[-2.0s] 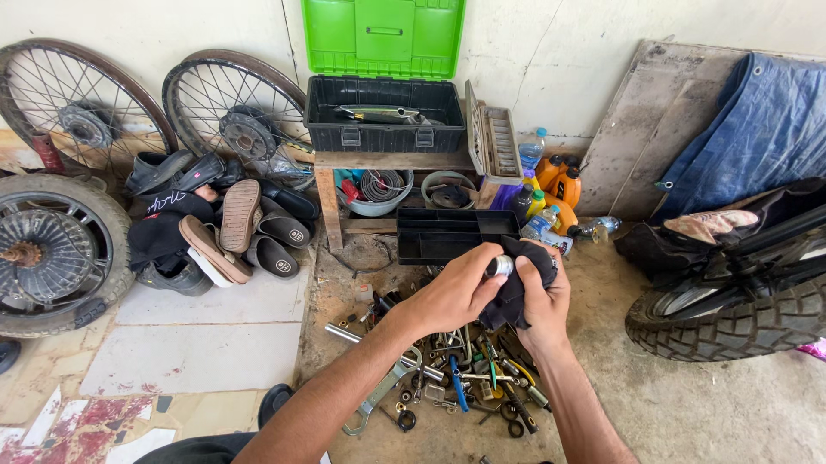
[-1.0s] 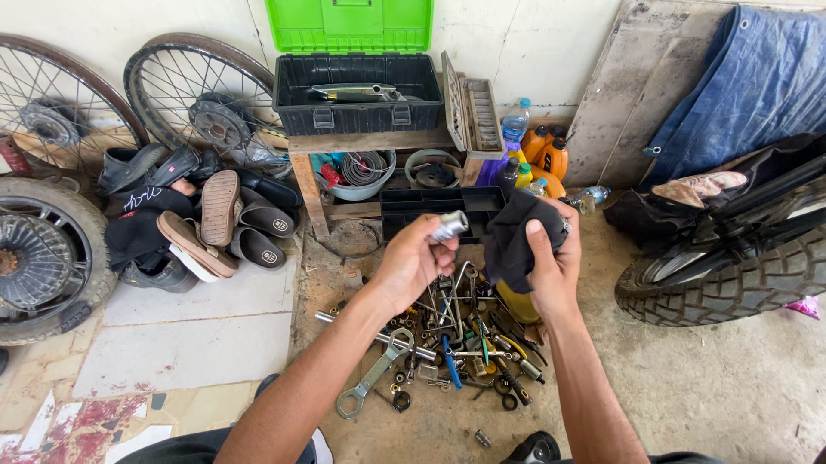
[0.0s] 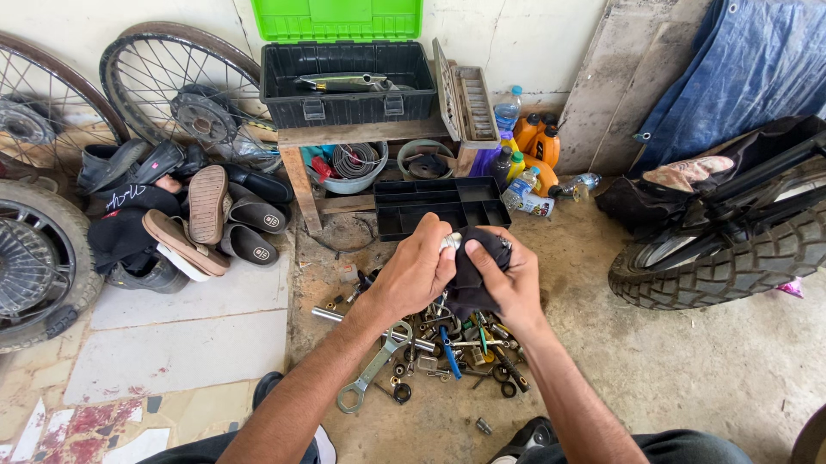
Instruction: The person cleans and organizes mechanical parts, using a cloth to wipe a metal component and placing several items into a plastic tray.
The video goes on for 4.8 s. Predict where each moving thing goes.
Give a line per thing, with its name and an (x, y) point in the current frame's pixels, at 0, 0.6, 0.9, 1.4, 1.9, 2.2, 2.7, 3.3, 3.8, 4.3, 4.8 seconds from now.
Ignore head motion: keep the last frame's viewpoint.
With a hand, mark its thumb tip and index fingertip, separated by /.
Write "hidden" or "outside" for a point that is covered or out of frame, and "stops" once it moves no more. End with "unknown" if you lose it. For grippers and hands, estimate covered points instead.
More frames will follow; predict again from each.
chrome socket: (450, 241) (457, 233) (459, 228) (449, 239) (451, 238) (448, 242) (467, 266) (467, 278) (462, 264) (460, 253) (464, 242)
black cloth: (475, 269) (478, 266) (486, 241) (473, 259) (480, 249) (485, 263) (510, 284) (515, 311) stops
left hand: (453, 247)/(446, 239) (458, 231)/(451, 231) (451, 215)/(455, 228) (456, 235)/(458, 236) (458, 250)/(450, 229) (458, 251)/(442, 238) (475, 274)/(470, 259) (475, 285)/(471, 269) (470, 272)/(464, 254) (470, 265)/(464, 241) (473, 259)/(468, 229)
right hand: (471, 246)/(467, 237) (471, 251)/(482, 232) (477, 241)/(495, 223) (471, 250)/(478, 225) (481, 235)/(483, 224) (500, 256)/(499, 246) (509, 283)/(517, 273) (504, 331)/(504, 313) (483, 278)/(483, 277) (470, 253)/(466, 251) (479, 239)/(470, 237)

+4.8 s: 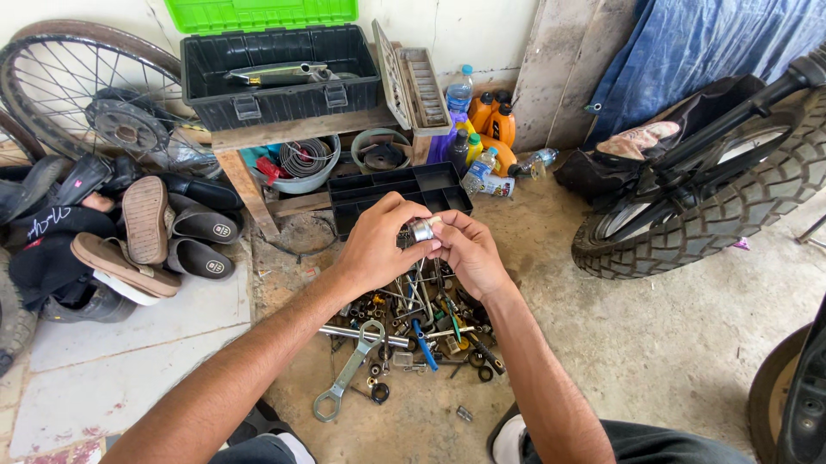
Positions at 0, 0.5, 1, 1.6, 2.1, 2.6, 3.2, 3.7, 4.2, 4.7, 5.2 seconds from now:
chrome socket: (425, 229) (425, 168) (430, 122) (432, 84) (434, 87) (424, 87) (412, 81) (410, 83) (409, 84) (409, 62) (409, 62)
grey hinged socket case: (414, 86) (414, 86) (414, 86) (409, 88) (411, 112) (411, 113) (414, 121) (414, 122) (414, 122) (412, 106) (410, 88)
left hand: (434, 246)/(427, 216) (429, 179)/(423, 150) (415, 125)/(408, 103) (396, 78)/(389, 63) (384, 99)/(378, 87) (395, 99)/(387, 75) (390, 106)/(382, 80) (388, 104)/(380, 81) (388, 105)/(378, 82) (391, 92)/(377, 67) (381, 89)/(377, 65)
right hand: (440, 225)/(431, 224) (437, 172)/(429, 173) (440, 126)/(436, 125) (428, 91)/(429, 79) (429, 94)/(436, 90) (420, 93)/(426, 84) (411, 89)/(412, 75) (415, 93)/(411, 77) (416, 96)/(411, 78) (418, 80)/(419, 52) (434, 67)/(441, 36)

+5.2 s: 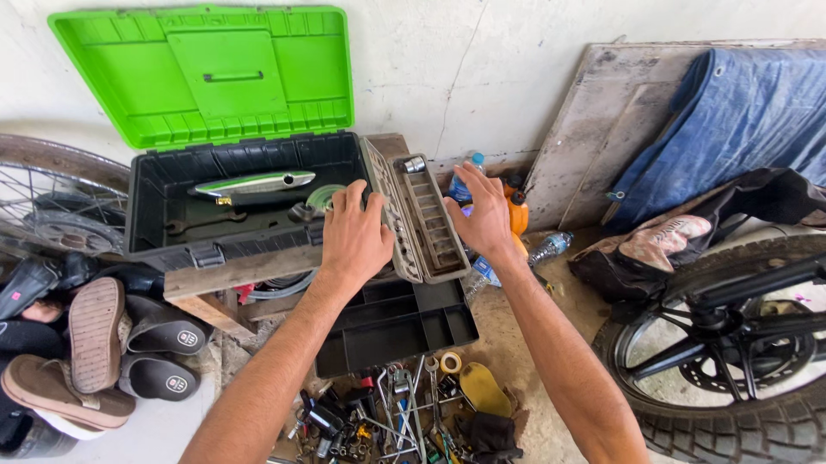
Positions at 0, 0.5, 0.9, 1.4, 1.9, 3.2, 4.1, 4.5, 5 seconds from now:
chrome L-shaped socket wrench: (414, 389) (414, 389) (414, 389) (414, 389) (414, 389) (414, 389) (414, 389) (417, 394) (412, 418)
left hand: (380, 230)/(375, 200) (396, 239)/(395, 213) (392, 269)/(393, 247) (381, 318)/(378, 299) (392, 397)/(386, 383) (387, 433)/(380, 424) (408, 435)/(404, 427) (411, 430)/(397, 430) (407, 429)/(390, 450)
right hand: (450, 200)/(459, 166) (468, 236)/(477, 197) (458, 279)/(458, 247) (464, 314)/(463, 289) (457, 406)/(460, 381) (422, 429)/(432, 418) (432, 445)/(437, 420) (432, 445)/(439, 423) (447, 451)/(454, 439)

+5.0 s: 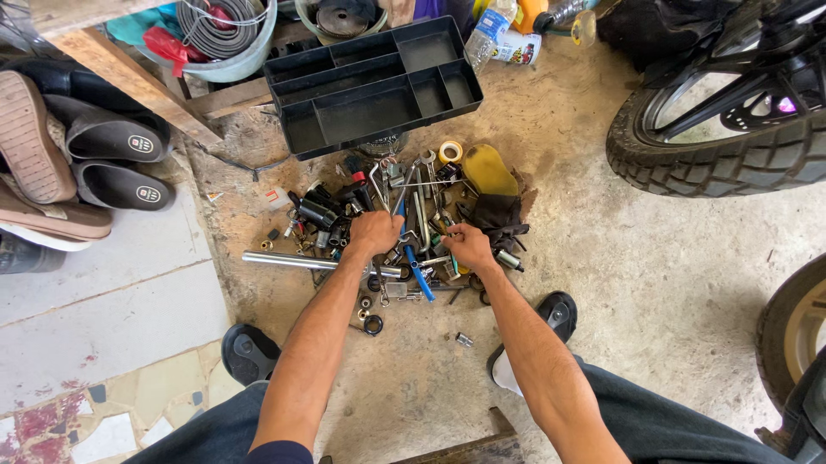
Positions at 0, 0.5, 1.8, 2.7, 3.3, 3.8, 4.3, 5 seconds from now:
chrome L-shaped socket wrench: (401, 196) (384, 213) (418, 191) (379, 200) (385, 147) (372, 149) (375, 146) (339, 156)
green-handled toothbrush: (453, 258) (453, 258) (453, 258) (455, 230) (497, 130) (460, 162) (431, 190) (499, 153)
left hand: (400, 219)/(385, 240) (373, 217)/(368, 240) (406, 211)/(413, 231) (376, 204)/(382, 216) (389, 162)/(386, 178) (374, 184)/(367, 195) (365, 197)/(356, 195) (344, 199)/(316, 194)
right hand: (443, 240)/(451, 231) (450, 243)/(454, 240) (432, 214)/(419, 193) (455, 244)/(460, 232) (504, 141)/(485, 148) (476, 173)/(458, 181) (444, 202)/(441, 205) (516, 168)/(514, 171)

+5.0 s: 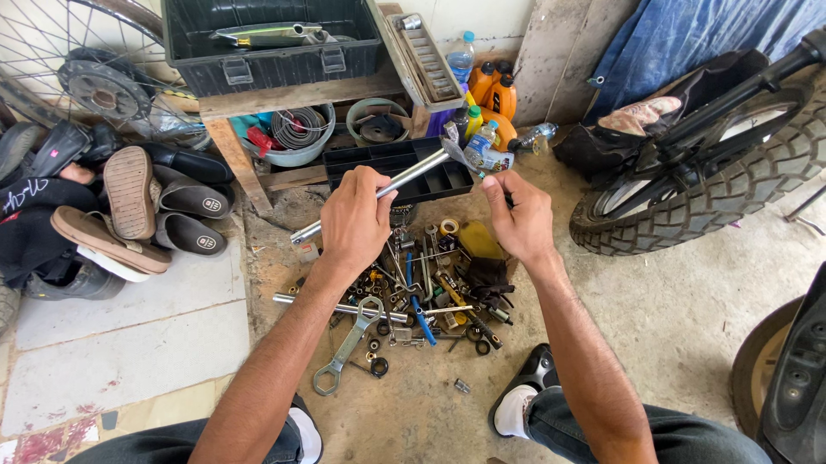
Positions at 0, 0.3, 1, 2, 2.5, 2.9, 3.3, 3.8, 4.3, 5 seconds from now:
chrome L-shaped socket wrench: (378, 195) (389, 197) (372, 193) (359, 181) (358, 184) (362, 188) (368, 186) (366, 186) (366, 190) (386, 200)
green-handled toothbrush: (479, 171) (491, 165) (468, 161) (454, 172) (457, 168) (453, 173) (408, 201) (477, 153) (503, 147) (431, 193)
left hand: (393, 192)/(379, 184) (404, 198)/(391, 191) (386, 190)/(373, 188) (374, 182)/(366, 170) (374, 181)/(366, 179) (377, 183)/(367, 184) (379, 186)/(366, 186) (379, 190)/(370, 182) (379, 192)/(371, 185) (387, 182)/(402, 186)
right hand: (489, 182)/(489, 190) (493, 173)/(497, 181) (477, 172)/(476, 181) (463, 183)/(468, 197) (466, 181)/(472, 186) (460, 185)/(464, 197) (420, 211)/(420, 220) (491, 162)/(496, 169) (507, 166)/(499, 180) (440, 205)/(438, 217)

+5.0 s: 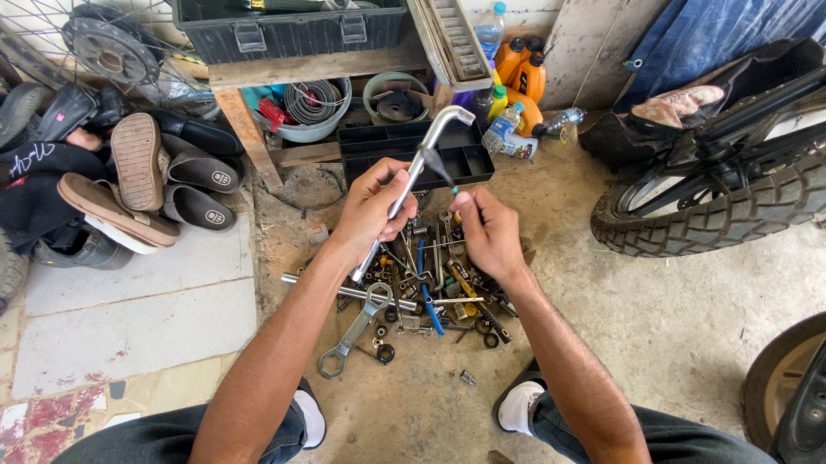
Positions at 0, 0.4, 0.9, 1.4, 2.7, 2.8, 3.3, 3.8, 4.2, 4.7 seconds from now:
black cloth: (501, 267) (501, 267) (501, 267) (501, 267) (503, 247) (496, 248) (498, 254) (489, 214) (475, 239) (429, 262)
chrome L-shaped socket wrench: (403, 191) (404, 195) (404, 195) (401, 207) (393, 252) (396, 253) (407, 243) (418, 213) (413, 204) (398, 211)
green-handled toothbrush: (453, 187) (541, 135) (519, 158) (484, 207) (436, 276) (436, 276) (436, 276) hidden hidden hidden
left hand: (404, 171)/(420, 176) (408, 178)/(420, 182) (406, 182)/(418, 185) (403, 190)/(409, 198) (396, 241)/(402, 249) (400, 241)/(405, 250) (410, 235)/(414, 245) (449, 215)/(427, 208) (457, 218)/(422, 199) (446, 222)/(407, 203)
right hand: (460, 197)/(457, 211) (543, 154)/(527, 172) (521, 173)/(508, 190) (491, 218)/(484, 220) (468, 272)/(476, 257) (476, 281)/(488, 255) (504, 272)/(505, 262) (507, 222)/(498, 207) (492, 202)/(479, 187) (428, 243)/(430, 210)

